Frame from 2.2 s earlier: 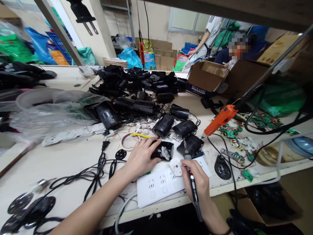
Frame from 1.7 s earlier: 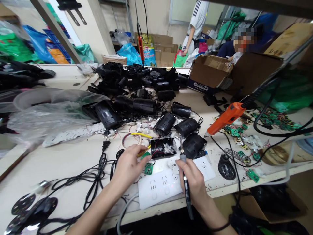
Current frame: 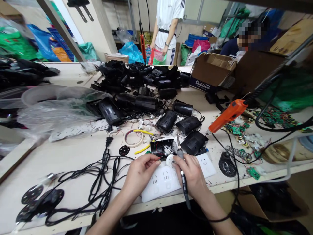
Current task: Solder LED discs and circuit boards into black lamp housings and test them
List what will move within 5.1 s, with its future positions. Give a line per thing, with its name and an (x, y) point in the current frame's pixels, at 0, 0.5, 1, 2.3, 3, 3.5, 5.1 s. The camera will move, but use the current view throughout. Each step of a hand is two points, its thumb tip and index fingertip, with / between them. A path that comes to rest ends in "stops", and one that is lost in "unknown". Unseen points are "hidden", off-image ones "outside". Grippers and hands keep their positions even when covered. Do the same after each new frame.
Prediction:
soldering iron: (183, 173) (179, 170) (209, 196) (195, 196) (206, 200) (263, 218) hidden
left hand: (159, 161)/(160, 161) (163, 165)/(164, 169) (164, 167)/(166, 169) (163, 167)/(166, 170) (164, 167)/(166, 170) (166, 166)/(165, 166) outside
right hand: (177, 164)/(172, 157) (175, 162)/(170, 156) (202, 199)/(193, 177) (187, 190)/(181, 180) (199, 194)/(194, 182) (247, 196)/(242, 188) unknown

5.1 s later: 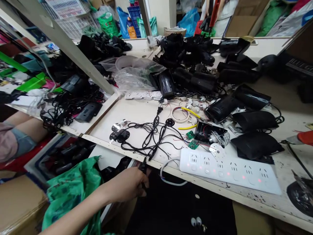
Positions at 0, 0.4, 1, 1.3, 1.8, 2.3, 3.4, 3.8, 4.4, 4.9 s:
soldering iron: hidden outside outside outside (256, 199) (253, 199) (247, 196) (258, 200) (265, 198) (268, 202)
left hand: (141, 192)/(151, 192) (204, 202)/(209, 206) outside (218, 157)/(216, 158) (212, 151)/(214, 154) (210, 151)/(211, 154) (208, 152)/(210, 156) (208, 151)/(209, 156) (210, 144)/(207, 145) (201, 136)/(199, 139)

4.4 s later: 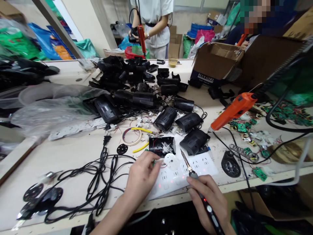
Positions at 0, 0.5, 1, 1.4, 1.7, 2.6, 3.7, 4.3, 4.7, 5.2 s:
soldering iron: (202, 195) (204, 196) (206, 199) (203, 197) (202, 197) (198, 205) (198, 204) (200, 204) (197, 205) (195, 206)
left hand: (160, 160)/(159, 162) (154, 154)/(155, 156) (163, 151)/(163, 150) (166, 157)/(165, 149) (165, 163)/(165, 164) (161, 168)/(163, 174) stops
right hand: (194, 188)/(188, 179) (196, 191)/(191, 181) (198, 192)/(193, 183) (194, 188)/(189, 178) (193, 189)/(187, 179) (192, 201)/(184, 192) (191, 200)/(182, 191) (192, 199)/(184, 192) (187, 199)/(179, 193) (187, 200)/(178, 193)

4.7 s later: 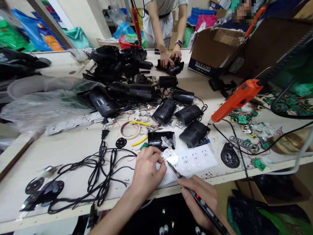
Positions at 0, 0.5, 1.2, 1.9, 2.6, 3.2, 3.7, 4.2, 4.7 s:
soldering iron: (196, 195) (194, 196) (199, 194) (199, 194) (180, 175) (191, 178) (197, 192) (195, 194) (192, 198)
right hand: (186, 189)/(178, 184) (186, 190)/(178, 184) (191, 190)/(183, 182) (191, 189)/(183, 182) (172, 164)/(165, 157) (182, 173)/(177, 165) (189, 190)/(181, 181) (187, 189)/(178, 180) (185, 190)/(174, 184)

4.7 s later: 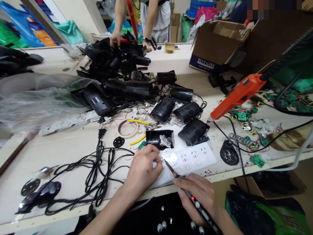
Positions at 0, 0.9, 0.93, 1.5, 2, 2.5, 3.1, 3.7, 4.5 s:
soldering iron: (191, 198) outside outside (267, 160) stops
bundled black power cord with plug: (69, 167) (69, 167) (69, 167) (69, 167) (65, 169) (52, 151) (187, 145) (170, 141) (169, 145)
left hand: (158, 160)/(160, 165) (159, 205)/(175, 188) (159, 205)/(175, 188) unknown
right hand: (184, 189)/(173, 184) outside/(312, 171) outside/(307, 166) (239, 158)/(253, 163) (210, 166)/(221, 167) (151, 187)/(149, 176) (170, 163)/(170, 165) (171, 164)/(174, 170) (172, 163)/(178, 172)

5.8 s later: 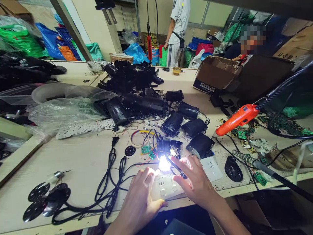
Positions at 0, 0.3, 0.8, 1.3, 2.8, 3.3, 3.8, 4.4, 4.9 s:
bundled black power cord with plug: (169, 155) (170, 155) (171, 154) (171, 154) (171, 154) (175, 155) (190, 153) (96, 173) (89, 196)
white power strip: (182, 179) (182, 179) (182, 179) (182, 179) (182, 178) (182, 179) (183, 178) (189, 181) (186, 180)
left hand: (163, 201)/(161, 177) (162, 200)/(161, 176) (162, 202)/(160, 176) (163, 202)/(160, 175) (162, 202)/(161, 174) (161, 201)/(161, 175) (163, 202)/(162, 174) (99, 161)/(102, 153) (115, 153)/(115, 148)
right hand: (177, 174)/(172, 158) (184, 177)/(176, 160) (182, 174)/(176, 162) (179, 173)/(176, 163) (180, 173)/(176, 163) (183, 176)/(186, 181) (188, 170)/(184, 174) (160, 194)/(157, 185) (184, 159)/(182, 162)

